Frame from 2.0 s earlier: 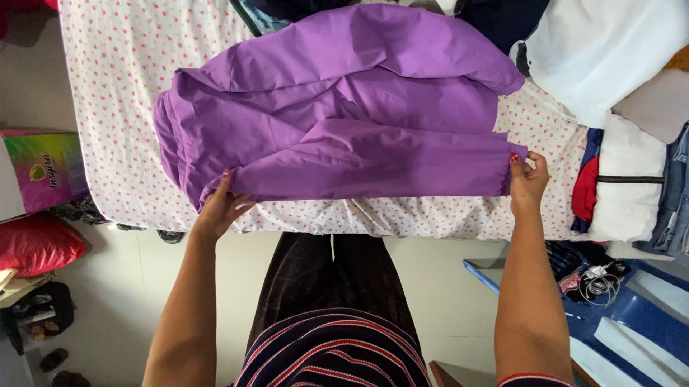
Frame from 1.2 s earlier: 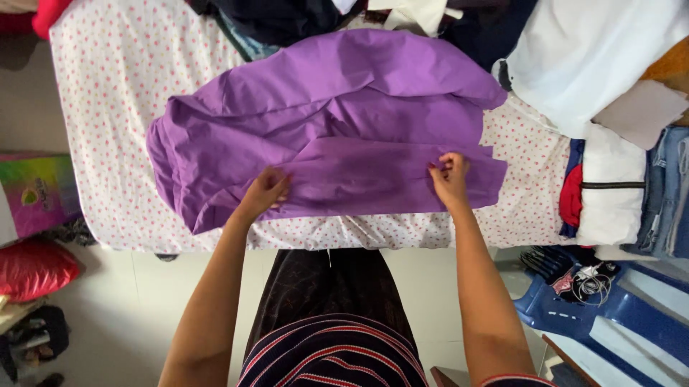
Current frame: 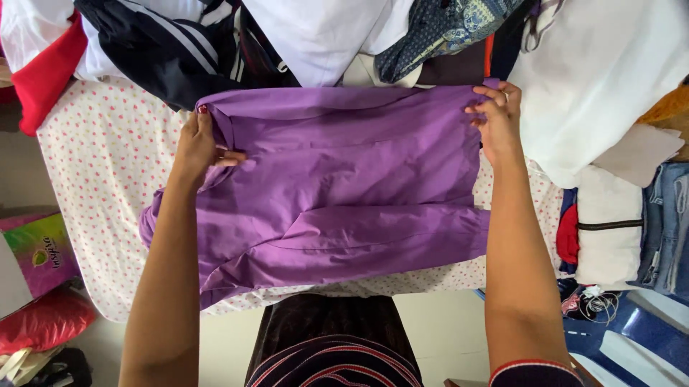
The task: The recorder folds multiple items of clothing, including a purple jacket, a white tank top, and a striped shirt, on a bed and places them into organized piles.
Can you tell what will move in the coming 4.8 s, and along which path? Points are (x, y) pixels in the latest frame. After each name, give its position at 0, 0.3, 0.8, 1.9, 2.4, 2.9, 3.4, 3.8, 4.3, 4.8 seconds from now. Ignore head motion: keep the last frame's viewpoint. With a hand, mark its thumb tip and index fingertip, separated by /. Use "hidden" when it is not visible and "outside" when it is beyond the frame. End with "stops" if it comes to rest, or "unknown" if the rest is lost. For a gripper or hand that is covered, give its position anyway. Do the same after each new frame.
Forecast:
purple jacket: (328, 188) (329, 194) (321, 211) (304, 229) (304, 227) (321, 218) (340, 216) (334, 225) (324, 222) (333, 219)
left hand: (201, 107)/(214, 106) (203, 165)/(217, 181) (227, 223)/(234, 232) (212, 215)/(221, 198) (238, 233)/(228, 189) (241, 196)/(228, 185) (294, 203)/(291, 196) (280, 221)/(276, 214) (231, 222)/(231, 205) (252, 187)/(236, 172)
right hand: (487, 101)/(502, 84) (514, 111)/(513, 120) (479, 203)/(498, 203) (398, 157)/(406, 130) (554, 345)/(560, 321) (548, 210)/(547, 218) (503, 211)/(517, 209) (570, 228)/(574, 227) (524, 191)/(524, 195) (509, 156)/(514, 166)

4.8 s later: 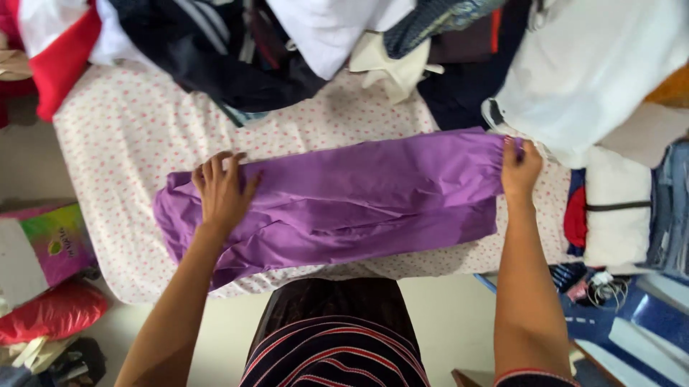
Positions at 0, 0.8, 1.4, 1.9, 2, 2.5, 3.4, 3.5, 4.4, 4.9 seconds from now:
purple jacket: (336, 205) (321, 207) (294, 217) (285, 216) (280, 215) (292, 211) (313, 208) (319, 209) (323, 206) (329, 208)
left hand: (256, 174)/(239, 160) (172, 177)/(150, 179) (169, 185)/(178, 171) (181, 188)/(186, 187) (182, 198)/(182, 197) (182, 188)/(165, 192) (214, 273)/(206, 242) (207, 271)/(204, 249) (215, 282)/(215, 261) (242, 262)/(231, 254)
right hand: (510, 140)/(516, 149) (281, 182)/(278, 160) (241, 212)/(218, 199) (220, 203)/(207, 183) (219, 202)/(213, 190) (239, 178)/(247, 167) (275, 264)/(264, 256) (284, 279)/(273, 271) (291, 271)/(282, 263) (326, 262)/(319, 257)

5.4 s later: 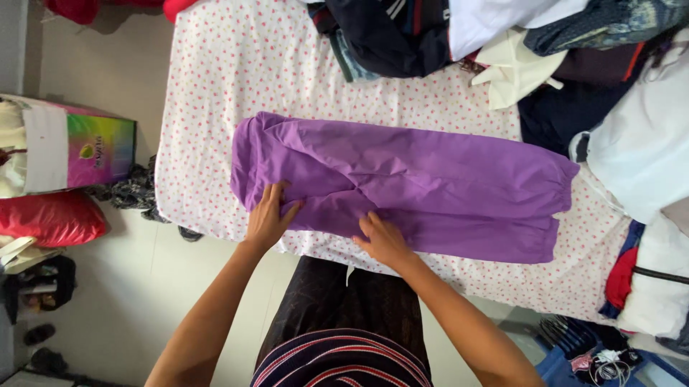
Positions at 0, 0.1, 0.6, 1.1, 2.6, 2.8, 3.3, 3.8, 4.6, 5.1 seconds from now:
purple jacket: (396, 190) (397, 189) (393, 191) (386, 189) (397, 179) (402, 178) (410, 174) (416, 166) (440, 166) (441, 167)
left hand: (305, 207)/(291, 186) (298, 188)/(285, 172) (267, 125)/(268, 118) (285, 148)/(274, 120) (379, 148)/(379, 122) (401, 166)/(398, 123) (434, 188)/(443, 145) (436, 200)/(455, 148) (499, 210)/(518, 168) (485, 220)/(503, 181)
right hand: (355, 240)/(363, 225) (351, 219)/(361, 210) (339, 179)/(359, 179) (346, 138)/(351, 134) (426, 136)/(447, 137) (452, 135)/(474, 138) (543, 148)/(560, 144) (537, 181)/(567, 186) (541, 205)/(557, 207) (562, 200)/(578, 201)

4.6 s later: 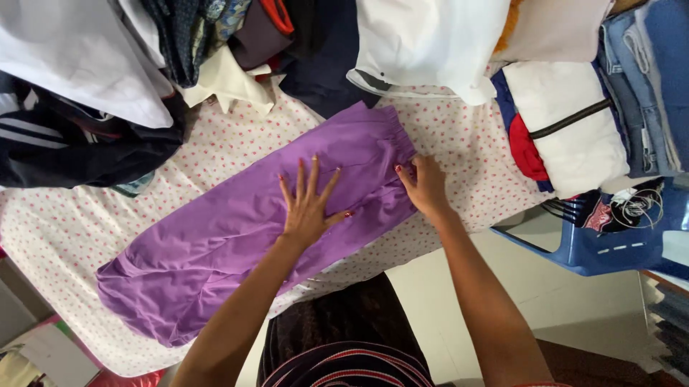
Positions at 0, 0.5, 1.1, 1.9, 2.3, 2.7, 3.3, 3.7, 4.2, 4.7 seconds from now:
purple jacket: (267, 224) (267, 225) (276, 234) (251, 259) (224, 265) (253, 248) (235, 256) (257, 241) (265, 227) (269, 213)
left hand: (352, 214)/(336, 167) (348, 231)/(336, 187) (270, 246)/(232, 227) (133, 270)/(133, 271) (155, 334)/(110, 321) (195, 340)/(189, 334) (197, 332)/(166, 318) (190, 259)/(149, 248) (269, 230)/(247, 197) (341, 152)/(338, 129)
right hand: (397, 170)/(413, 160) (404, 156)/(419, 146) (330, 205)/(328, 180) (211, 297)/(188, 276) (205, 331)/(180, 322) (221, 328)/(192, 323) (218, 287)/(203, 265) (243, 256)/(240, 229) (305, 211)/(312, 184) (407, 161)/(433, 146)

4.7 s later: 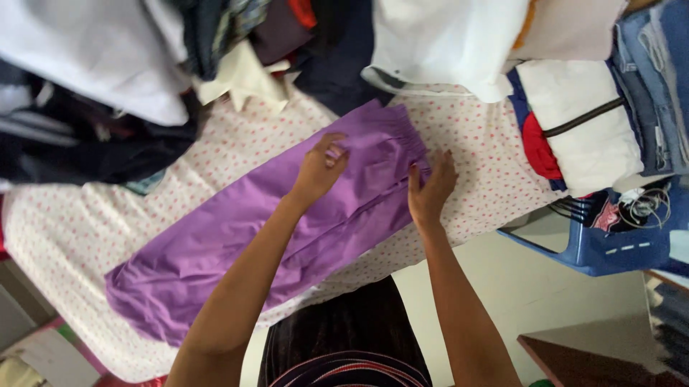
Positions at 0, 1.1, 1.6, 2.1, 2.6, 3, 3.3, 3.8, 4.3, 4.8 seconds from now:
purple jacket: (274, 220) (305, 212) (299, 220) (292, 219) (301, 216) (299, 218) (294, 221) (282, 224) stops
left hand: (346, 158)/(343, 136) (399, 148)/(398, 130) (341, 193)/(353, 138) (366, 185)/(386, 172) (376, 181)/(399, 147) (374, 165)/(371, 149) (360, 187)/(366, 155) (379, 207)/(363, 191) (372, 224)/(360, 218) (361, 205)/(365, 170)
right hand: (413, 166)/(440, 151) (436, 169)/(446, 161) (393, 217)/(398, 193) (439, 204)/(451, 187) (403, 222)/(408, 204) (381, 229)/(382, 210) (362, 215)/(367, 189) (381, 176)/(404, 175) (398, 161)/(404, 156) (408, 160)/(414, 140)

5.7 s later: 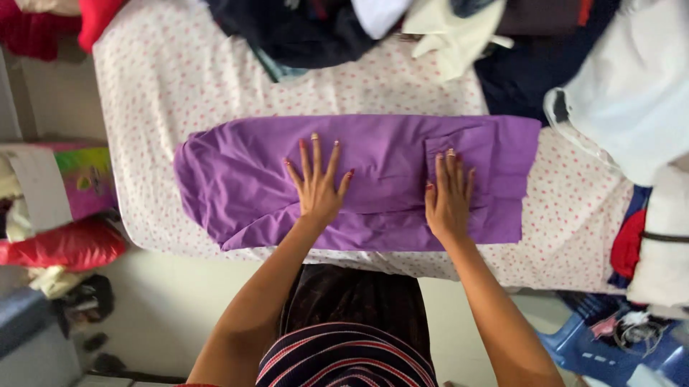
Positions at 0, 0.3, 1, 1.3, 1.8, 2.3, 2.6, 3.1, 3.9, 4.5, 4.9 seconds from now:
purple jacket: (355, 183) (347, 181) (336, 182) (333, 184) (317, 182) (337, 195) (330, 195) (259, 204) (263, 214) (266, 191) (269, 184)
left hand: (352, 175)/(337, 144) (326, 184)/(302, 151) (333, 182)/(312, 147) (421, 222)/(406, 181) (480, 256)/(457, 200) (493, 255)/(480, 215) (456, 265)/(437, 227) (295, 262)/(271, 240) (237, 250)/(241, 244) (233, 235)/(237, 232) (233, 229)/(236, 223)
right hand: (430, 184)/(441, 155) (411, 186)/(418, 159) (422, 188)/(431, 162) (490, 167)/(518, 153) (477, 161)/(506, 142) (499, 164)/(501, 149) (461, 160)/(461, 141) (280, 163)/(289, 121) (249, 184)/(243, 164) (318, 251)/(320, 213) (340, 247)/(342, 214)

